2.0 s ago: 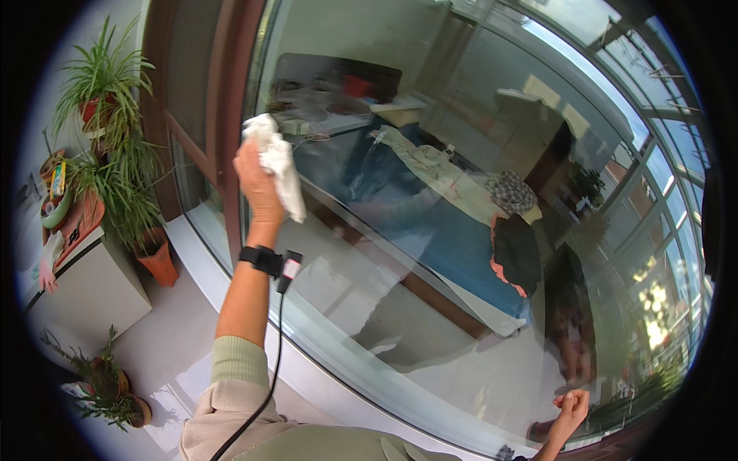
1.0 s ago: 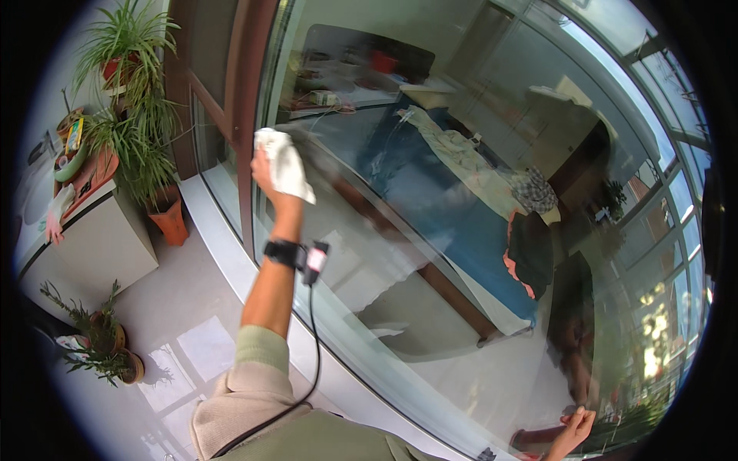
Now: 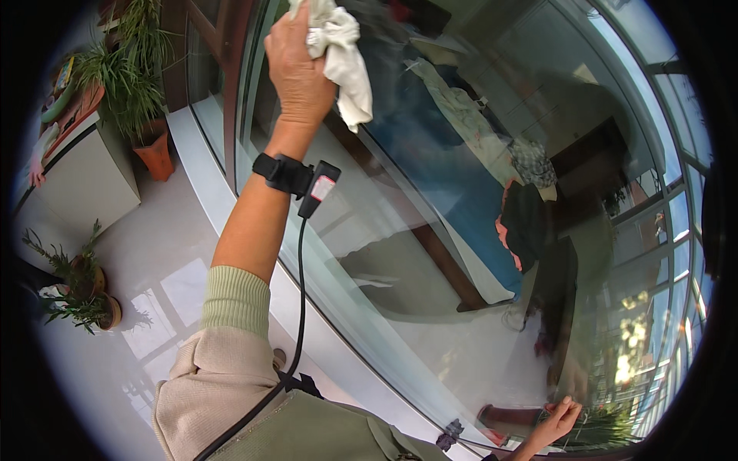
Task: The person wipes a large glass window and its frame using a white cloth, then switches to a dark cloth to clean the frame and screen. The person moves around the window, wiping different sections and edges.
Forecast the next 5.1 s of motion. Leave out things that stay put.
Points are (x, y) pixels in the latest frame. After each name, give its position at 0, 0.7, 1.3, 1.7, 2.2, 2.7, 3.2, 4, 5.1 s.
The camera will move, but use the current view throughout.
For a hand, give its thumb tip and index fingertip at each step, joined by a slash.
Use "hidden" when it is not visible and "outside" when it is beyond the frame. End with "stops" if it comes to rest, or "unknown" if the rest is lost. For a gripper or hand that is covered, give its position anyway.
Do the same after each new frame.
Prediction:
white cloth: (339, 52) (404, 100) (340, 99) (284, 163) (297, 136) (298, 65) (250, 172) (276, 228) (365, 325)
left hand: (325, 51)/(308, 17) (389, 106)/(364, 64) (345, 111)/(317, 82) (280, 145)/(270, 133) (311, 160)/(282, 136) (307, 94)/(283, 68) (259, 171)/(245, 165) (285, 227)/(270, 218) (371, 323)/(366, 319)
right hand: (572, 398)/(559, 410) (573, 397)/(560, 408) (570, 395)/(563, 401) (570, 394)/(568, 395) (572, 393)/(563, 399) (576, 392)/(564, 400) (576, 396)/(564, 403) (577, 397)/(564, 406) (549, 412)/(547, 416)

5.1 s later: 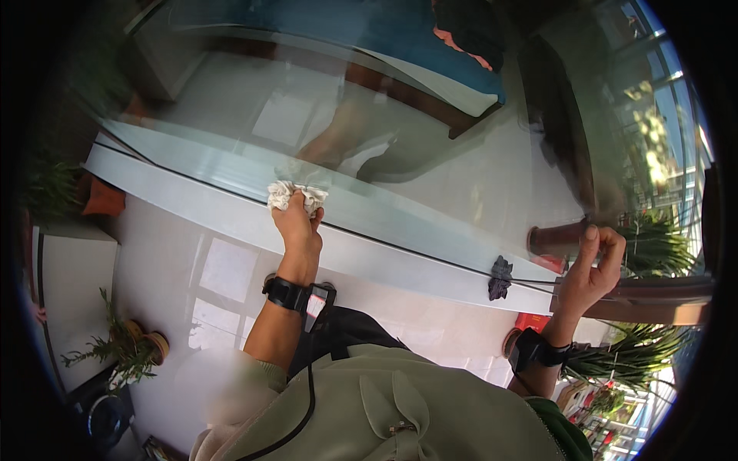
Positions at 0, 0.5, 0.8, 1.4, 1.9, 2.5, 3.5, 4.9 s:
white cloth: (295, 196) (182, 72) (406, 194) (536, 194) (682, 152) hidden (347, 129) (599, 90)
left hand: (298, 190)/(294, 189) (233, 96)/(188, 65) (383, 209)/(405, 189) (504, 194)/(530, 194) (658, 139)/(678, 147) unknown
right hand: (592, 227)/(592, 236) (569, 240)/(571, 241) (479, 277)/(484, 277) (433, 287)/(437, 284) (430, 301)/(432, 296) (439, 306)/(440, 302) (327, 227)/(376, 140) (520, 62)/(616, 96)

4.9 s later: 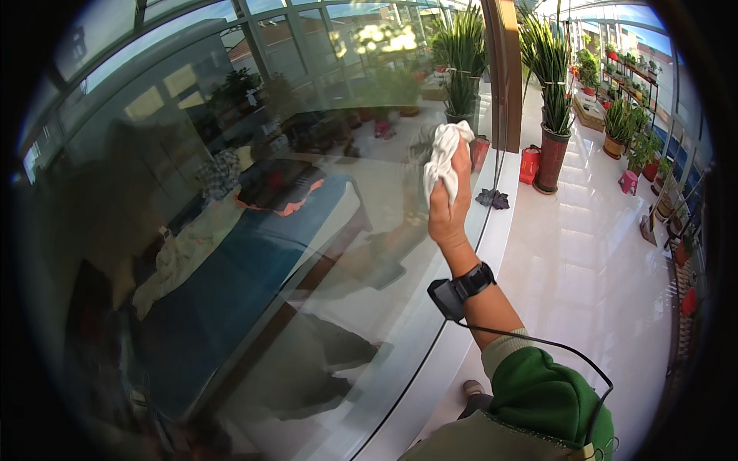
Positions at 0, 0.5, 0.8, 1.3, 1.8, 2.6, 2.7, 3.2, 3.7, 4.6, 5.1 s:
white cloth: (444, 156) (367, 237) (460, 76) (435, 252) (437, 182) (431, 97) (459, 92) (484, 170) (489, 184) (497, 158) (494, 183)
left hand: outside outside outside outside (334, 421)/(329, 405) (305, 402)/(301, 392) (307, 406)/(301, 395) (326, 396)/(319, 393) (443, 291)/(437, 296) (477, 227)/(470, 236) (488, 228)/(483, 239)
right hand: (431, 181)/(445, 148) (341, 280)/(345, 250) (449, 83)/(463, 66) (424, 265)/(437, 239) (438, 194)/(451, 171) (438, 127)/(444, 105) (456, 123)/(462, 105) (474, 180)/(483, 171) (482, 188)/(490, 182) (490, 162)/(494, 158) (490, 190)/(493, 184)

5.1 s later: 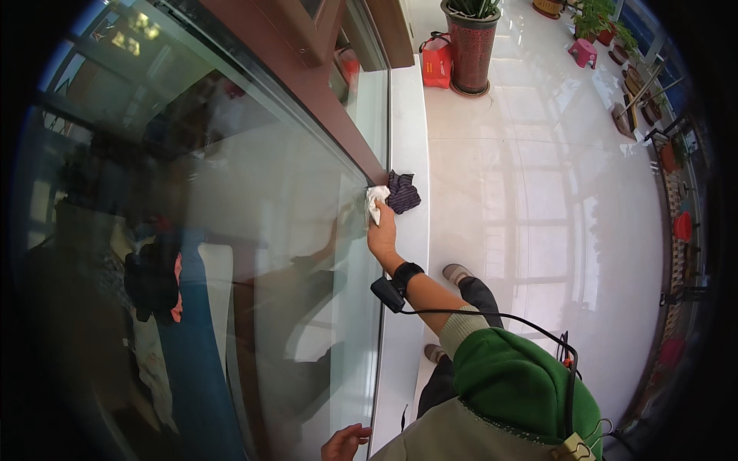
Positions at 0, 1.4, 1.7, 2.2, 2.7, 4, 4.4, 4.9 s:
white cloth: (376, 201) (397, 324) (390, 347) (400, 344) (408, 322) (402, 189) (357, 73) (350, 82)
dark striped cloth: (402, 192) (327, 102) (378, 161) (372, 162) (376, 183) (397, 139) stops
left hand: (355, 435)/(359, 424) (394, 327)/(395, 322) (388, 349)/(385, 339) (395, 358)/(394, 354) (403, 330)/(400, 328) (390, 187)/(397, 198) (327, 141)/(313, 163) (325, 165)/(324, 180)
right hand: (371, 220)/(374, 203) (323, 135)/(327, 113) (377, 161)/(379, 160) (370, 165)/(372, 158) (374, 186)/(376, 183) (398, 185)/(388, 179) (337, 85)/(345, 59) (334, 102)/(338, 67)

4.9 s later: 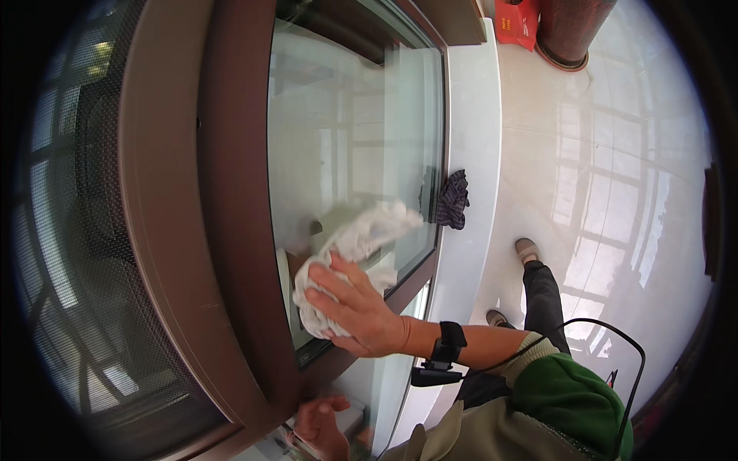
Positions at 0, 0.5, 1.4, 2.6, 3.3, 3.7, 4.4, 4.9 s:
white cloth: (346, 259) (324, 186) (405, 143) (378, 20) (374, 24) (314, 113) (375, 208) (317, 237)
left hand: (324, 404)/(328, 396) (303, 421)/(315, 415) (290, 419)/(300, 418) (301, 379)/(309, 380) (306, 389)/(313, 386) (320, 412)/(319, 410) (315, 407)/(324, 400) (316, 407)/(321, 395)
right hand: (321, 327)/(306, 295) (299, 235)/(288, 176) (392, 163)/(411, 131) (366, 32)/(374, 6) (369, 11)/(376, 4) (313, 165)/(293, 105) (362, 248)/(361, 209) (313, 303)/(287, 273)

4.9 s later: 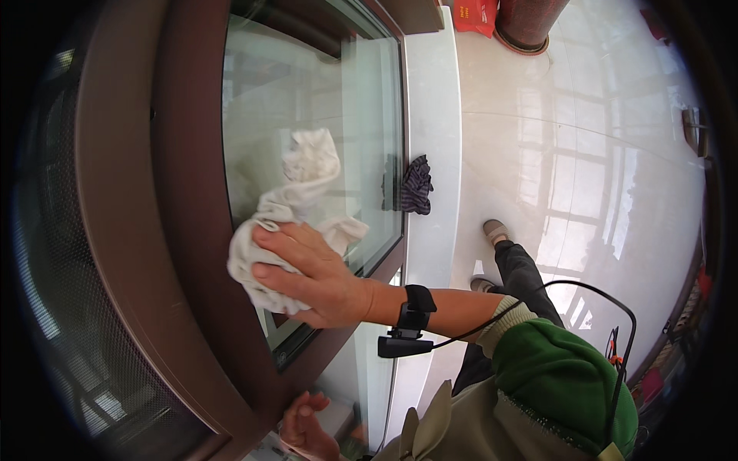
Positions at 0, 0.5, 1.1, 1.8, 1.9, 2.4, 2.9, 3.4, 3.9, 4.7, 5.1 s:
white cloth: (283, 230) (407, 283) (430, 324) (419, 293) stops
dark striped cloth: (416, 186) (416, 186) (416, 186) (423, 177) (420, 191) (242, 354) (274, 300) (237, 74) outside (193, 272) outside
left hand: (304, 406)/(307, 394) (334, 394)/(326, 368) (419, 326)/(418, 315) (396, 316)/(403, 321) (404, 326)/(405, 322) (391, 372)/(391, 359) (356, 400)/(350, 386) (281, 436)/(272, 419) (267, 437)/(265, 429) (271, 418)/(271, 423) (283, 433)/(269, 428)
right hand: (285, 299)/(255, 269) (393, 280)/(389, 255) (421, 241)/(425, 231) (427, 175)/(420, 160) (427, 192)/(413, 169) (272, 370)/(230, 370) (295, 327)/(274, 309) (253, 91)/(223, 36) outside (243, 294)/(208, 287) outside

